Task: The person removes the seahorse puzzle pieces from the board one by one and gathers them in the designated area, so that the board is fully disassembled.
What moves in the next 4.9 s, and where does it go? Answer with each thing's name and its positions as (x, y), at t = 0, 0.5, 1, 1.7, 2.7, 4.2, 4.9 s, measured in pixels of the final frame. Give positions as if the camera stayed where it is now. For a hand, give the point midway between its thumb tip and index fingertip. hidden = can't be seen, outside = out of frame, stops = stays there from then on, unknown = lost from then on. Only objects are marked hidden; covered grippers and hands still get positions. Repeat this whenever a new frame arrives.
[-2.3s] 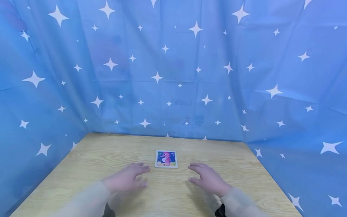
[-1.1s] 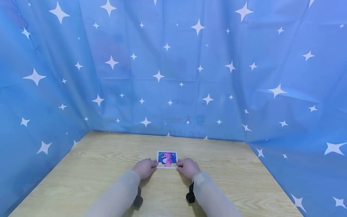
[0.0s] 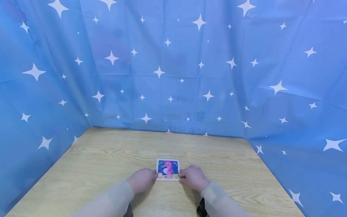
left hand: (160, 178) (162, 181) (174, 186) stops
right hand: (182, 179) (184, 181) (184, 182) (168, 164) (166, 165) stops

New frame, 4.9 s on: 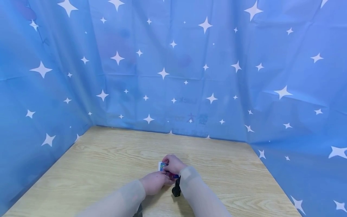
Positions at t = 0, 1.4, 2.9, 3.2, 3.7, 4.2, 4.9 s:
blue-green corner puzzle piece: (163, 166) (163, 165) (197, 163) stops
right hand: (167, 167) (168, 163) (202, 162) (202, 162) (202, 162) (196, 159) (172, 165)

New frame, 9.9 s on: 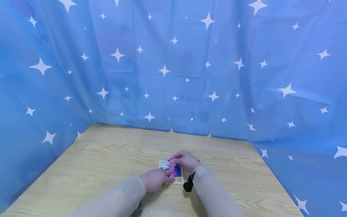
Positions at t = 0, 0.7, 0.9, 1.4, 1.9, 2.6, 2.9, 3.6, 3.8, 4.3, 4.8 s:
pink seahorse head puzzle piece: (172, 162) (197, 160) (202, 161) (207, 164) stops
right hand: (177, 160) (202, 159) (207, 160) (212, 163) (212, 164) (208, 159) (198, 157) (180, 164) (179, 167) stops

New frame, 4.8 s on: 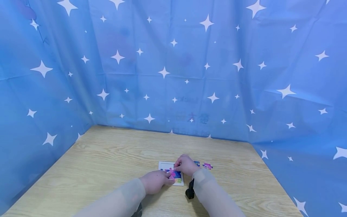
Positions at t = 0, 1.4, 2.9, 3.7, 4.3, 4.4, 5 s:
dark blue starry corner puzzle piece: hidden (177, 166) (197, 162) (219, 167) stops
right hand: (179, 169) (179, 165) (203, 160) (224, 165) (223, 166) (223, 166) (205, 158)

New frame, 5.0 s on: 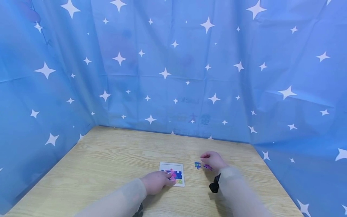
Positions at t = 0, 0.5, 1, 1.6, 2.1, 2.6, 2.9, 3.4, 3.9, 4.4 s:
right hand: (206, 159) (180, 162) (172, 170) (172, 170) (171, 169) (167, 172) stops

